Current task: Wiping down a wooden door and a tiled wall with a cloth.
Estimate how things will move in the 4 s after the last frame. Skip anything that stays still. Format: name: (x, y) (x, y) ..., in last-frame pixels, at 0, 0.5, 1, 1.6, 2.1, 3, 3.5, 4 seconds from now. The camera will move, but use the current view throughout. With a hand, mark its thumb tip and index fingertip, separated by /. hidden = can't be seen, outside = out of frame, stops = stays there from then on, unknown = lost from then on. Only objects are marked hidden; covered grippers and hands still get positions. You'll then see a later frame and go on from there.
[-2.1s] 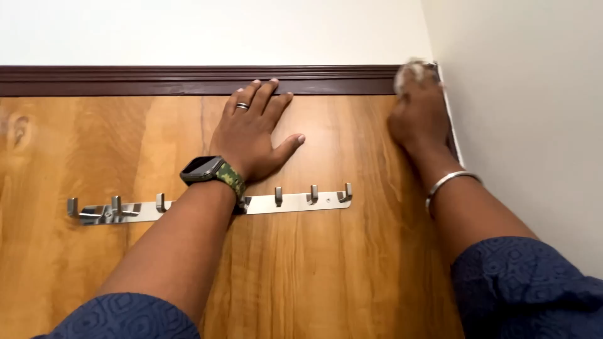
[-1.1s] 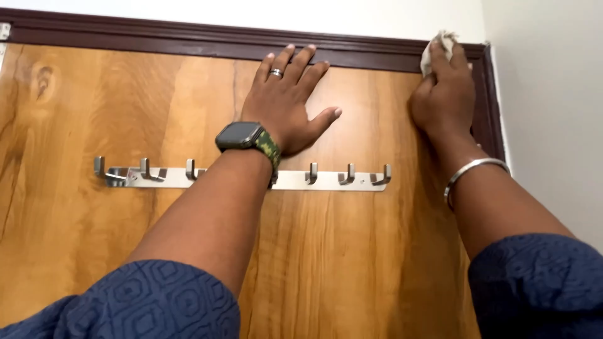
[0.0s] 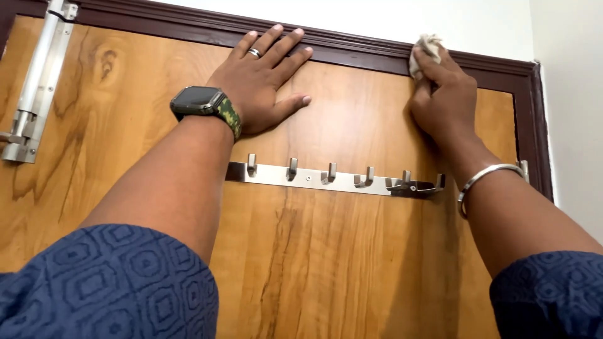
crumpled white cloth: (425, 54) (428, 52) (414, 49) (367, 48) (330, 43) (325, 41) (298, 39) (271, 36)
left hand: (305, 94)/(306, 47) (277, 90)/(273, 41) (275, 88)/(267, 39) (277, 91)/(262, 39) (270, 90)/(252, 35) (231, 95)/(222, 39) (217, 86)/(198, 31) (205, 89)/(184, 34)
right hand: (428, 81)/(415, 52) (425, 80)/(418, 51) (406, 74)/(409, 46) (361, 73)/(362, 40) (329, 74)/(320, 40) (318, 69)/(317, 36) (300, 69)/(292, 27) (280, 68)/(259, 30)

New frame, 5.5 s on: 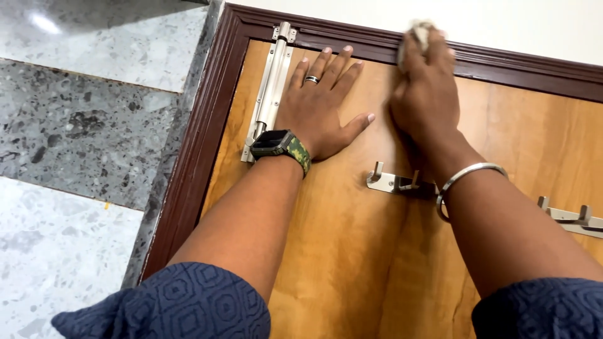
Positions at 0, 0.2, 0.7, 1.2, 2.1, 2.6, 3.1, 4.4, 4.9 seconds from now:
crumpled white cloth: (416, 40) (386, 39) (352, 32) (298, 48) (299, 97) (290, 123) (285, 140) (243, 195) (226, 209)
left hand: (368, 115)/(356, 60) (364, 113)/(349, 62) (348, 125)/(327, 73) (333, 144)/(306, 99) (299, 218)/(300, 168) (268, 200)/(263, 186) (266, 201)/(238, 141) (241, 286)/(204, 211) (234, 323)/(199, 239)
right hand: (409, 69)/(405, 33) (389, 66)/(376, 35) (352, 57)/(341, 27) (305, 67)/(293, 33) (307, 121)/(297, 86) (305, 152)/(288, 114) (300, 168)/(281, 129) (250, 220)/(237, 183) (231, 238)/(220, 204)

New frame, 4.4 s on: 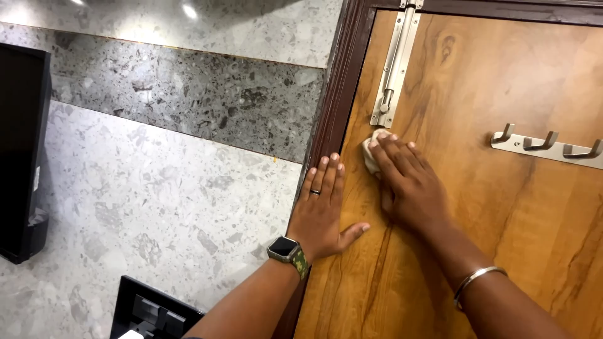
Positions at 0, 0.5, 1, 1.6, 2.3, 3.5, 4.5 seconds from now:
crumpled white cloth: (375, 152) (360, 163) (374, 198) (410, 229) (354, 315) outside outside
left hand: (369, 224)/(341, 165) (364, 250)/(335, 186) (359, 260)/(331, 196) (344, 303)/(322, 214) outside/(315, 244) outside/(304, 318) outside
right hand: (379, 172)/(372, 141) (363, 186)/(357, 159) (378, 221)/(371, 195) (407, 251)/(409, 222) outside/(350, 320) outside outside

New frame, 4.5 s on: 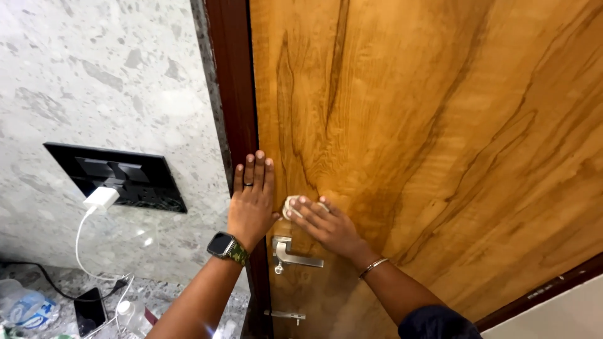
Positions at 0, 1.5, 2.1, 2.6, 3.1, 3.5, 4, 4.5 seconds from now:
crumpled white cloth: (294, 207) (359, 241) (390, 257) (396, 266) (409, 279) (417, 282) (427, 290) (441, 298)
left hand: (274, 216)/(268, 160) (323, 242)/(330, 220) (344, 238)/(340, 241) (354, 257)/(350, 228) (351, 269)/(344, 242) (351, 271)/(353, 247) (360, 285)/(352, 256) (380, 287)/(371, 261)
right hand: (303, 221)/(287, 211) (359, 249)/(360, 240) (388, 258)/(395, 260) (393, 266)/(402, 267) (410, 276)/(418, 281) (420, 280)/(425, 283) (432, 288)/(437, 291) (444, 296)/(449, 298)

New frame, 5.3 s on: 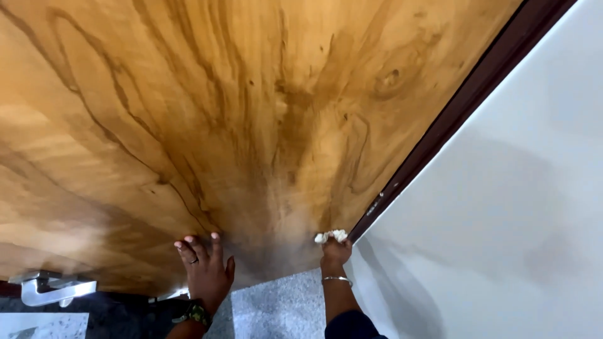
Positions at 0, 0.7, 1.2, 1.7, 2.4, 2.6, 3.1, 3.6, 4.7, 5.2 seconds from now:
crumpled white cloth: (331, 236) (332, 233) (347, 229) (326, 238) (303, 247) (292, 248) (279, 243) (251, 251) (223, 254) (209, 263)
left hand: (232, 258)/(213, 234) (233, 258)/(214, 234) (232, 258)/(214, 236) (228, 259)/(217, 238) (192, 273)/(175, 250) (185, 275)/(169, 250) (175, 277)/(164, 247) (162, 284)/(151, 251) (153, 287)/(144, 256) (136, 292)/(142, 264)
right hand: (344, 238)/(343, 234) (333, 230)/(339, 232) (348, 227)/(355, 230) (327, 235)/(335, 240) (307, 245)/(312, 243) (292, 244)/(299, 244) (280, 239)/(286, 239) (251, 247)/(259, 246) (227, 254)/(237, 251) (211, 260)/(220, 263)

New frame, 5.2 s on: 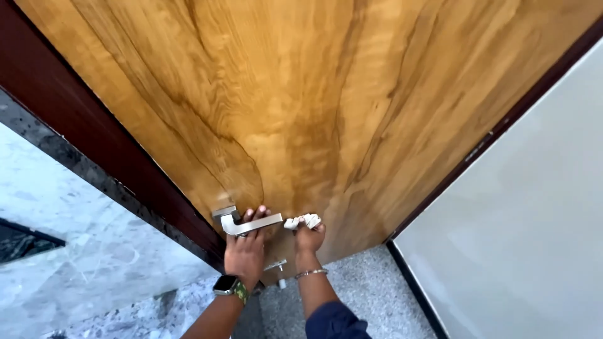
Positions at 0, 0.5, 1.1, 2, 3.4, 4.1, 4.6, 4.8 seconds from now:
crumpled white cloth: (302, 222) (282, 228) (279, 239) (257, 244) (275, 224) (288, 222) (310, 212) (319, 203)
left hand: (263, 243)/(268, 214) (248, 252)/(250, 227) (247, 256)/(248, 223) (241, 262)/(235, 238) (255, 250)/(244, 215) (263, 235)/(254, 202) (275, 228)/(268, 196) (280, 227)/(275, 195)
right hand: (303, 219)/(312, 221) (283, 228)/(290, 226) (279, 235)/(286, 236) (251, 244)/(260, 242) (275, 225)/(285, 227) (286, 219)/(294, 221) (310, 210)/(316, 211) (318, 202)/(324, 203)

